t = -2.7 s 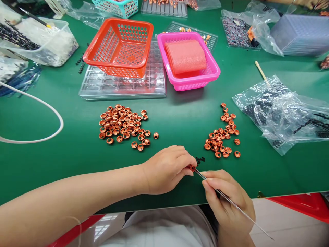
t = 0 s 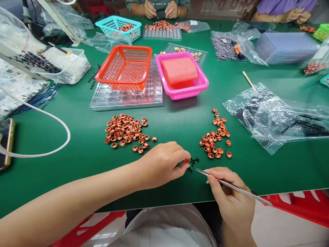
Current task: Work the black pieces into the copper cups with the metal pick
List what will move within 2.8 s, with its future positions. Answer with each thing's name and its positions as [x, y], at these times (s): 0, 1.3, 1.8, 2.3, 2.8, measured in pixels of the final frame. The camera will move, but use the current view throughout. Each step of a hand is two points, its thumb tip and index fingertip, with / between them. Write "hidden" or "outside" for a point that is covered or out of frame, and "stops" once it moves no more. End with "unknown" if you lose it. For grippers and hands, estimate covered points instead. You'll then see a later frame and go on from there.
metal pick: [234, 187] [224, 185] [224, 187] [222, 188] [222, 190]
right hand: [174, 177]/[176, 176] [169, 179]/[168, 178] [169, 180]/[170, 178] [168, 179]/[169, 178] [167, 181]/[168, 180]

